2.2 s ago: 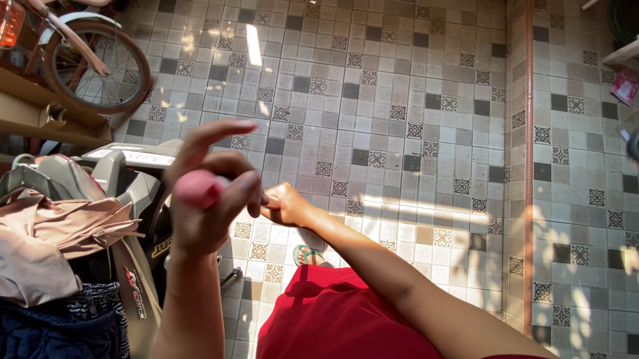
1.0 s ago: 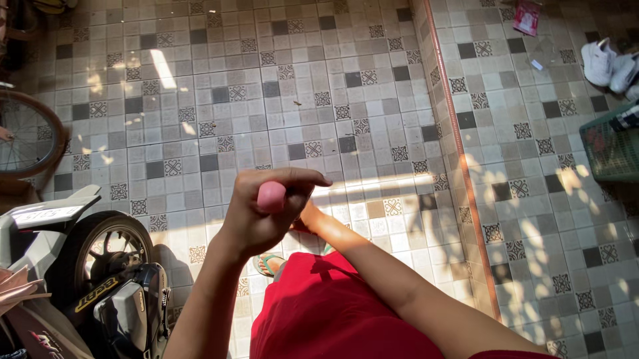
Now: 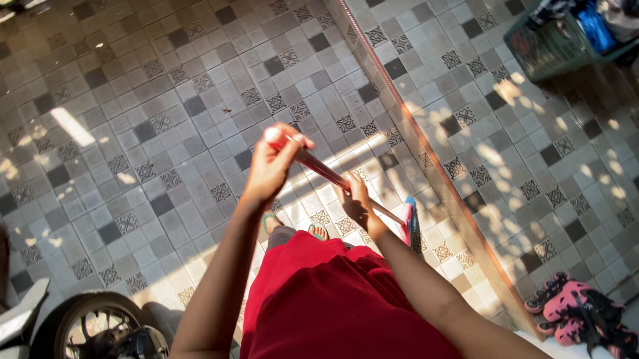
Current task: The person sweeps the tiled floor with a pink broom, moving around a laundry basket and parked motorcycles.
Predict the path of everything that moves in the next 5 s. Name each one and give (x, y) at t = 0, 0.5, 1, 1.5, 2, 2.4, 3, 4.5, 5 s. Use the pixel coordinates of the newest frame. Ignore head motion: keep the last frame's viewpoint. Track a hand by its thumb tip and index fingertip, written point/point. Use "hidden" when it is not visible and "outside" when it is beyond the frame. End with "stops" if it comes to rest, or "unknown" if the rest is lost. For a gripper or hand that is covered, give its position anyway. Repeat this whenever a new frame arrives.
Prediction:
pink broom: (337, 179) (286, 104) (259, 3) (325, 66) outside (417, 95) outside outside outside
left hand: (297, 137)/(299, 140) (252, 15)/(247, 41) outside outside outside (427, 12)/(416, 27) outside outside outside
right hand: (336, 182)/(338, 180) (284, 119)/(291, 129) (261, 44)/(270, 51) (322, 85)/(325, 101) (321, 20)/(326, 43) (397, 114)/(397, 120) outside/(358, 9) outside outside

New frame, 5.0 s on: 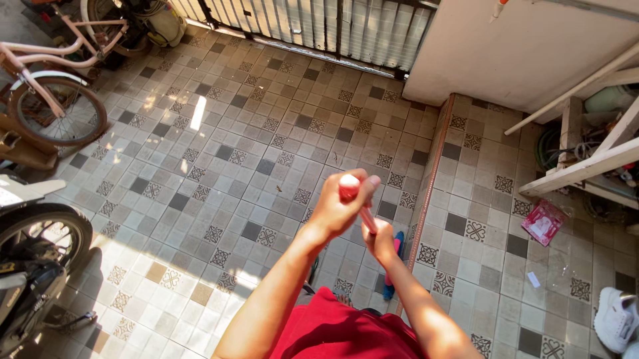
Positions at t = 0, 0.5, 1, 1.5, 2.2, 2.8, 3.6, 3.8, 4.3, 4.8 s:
pink broom: (369, 222) (398, 203) (367, 218) (276, 230) (229, 254) (115, 319) outside (26, 299) (67, 218) outside
left hand: (376, 178)/(366, 197) (437, 195)/(406, 208) (402, 204)/(376, 220) (309, 234)/(294, 239) (200, 280)/(197, 291) (12, 287)/(19, 295) outside outside outside outside
right hand: (365, 224)/(365, 231) (369, 202)/(369, 209) (351, 216)/(351, 224) (285, 233)/(296, 238) (237, 249)/(241, 244) (151, 303)/(151, 301) (78, 315)/(81, 311) (78, 304)/(76, 303) (116, 221)/(119, 218) outside

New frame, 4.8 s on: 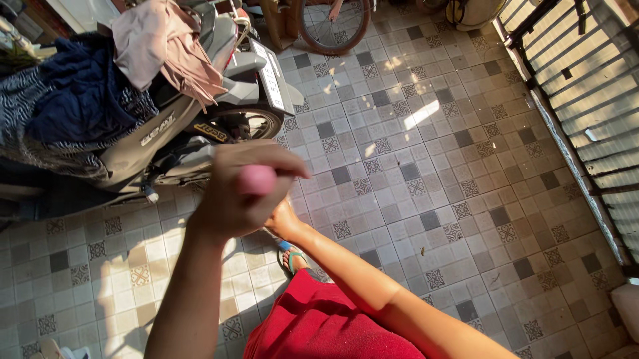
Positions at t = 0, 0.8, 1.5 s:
pink broom: (266, 199) (262, 121) (317, 64)
left hand: (283, 182)/(294, 177) (207, 75)/(222, 76) (310, 10)/(318, 8)
right hand: (261, 211)/(265, 198) (274, 136)/(281, 140) (321, 87)/(323, 92)

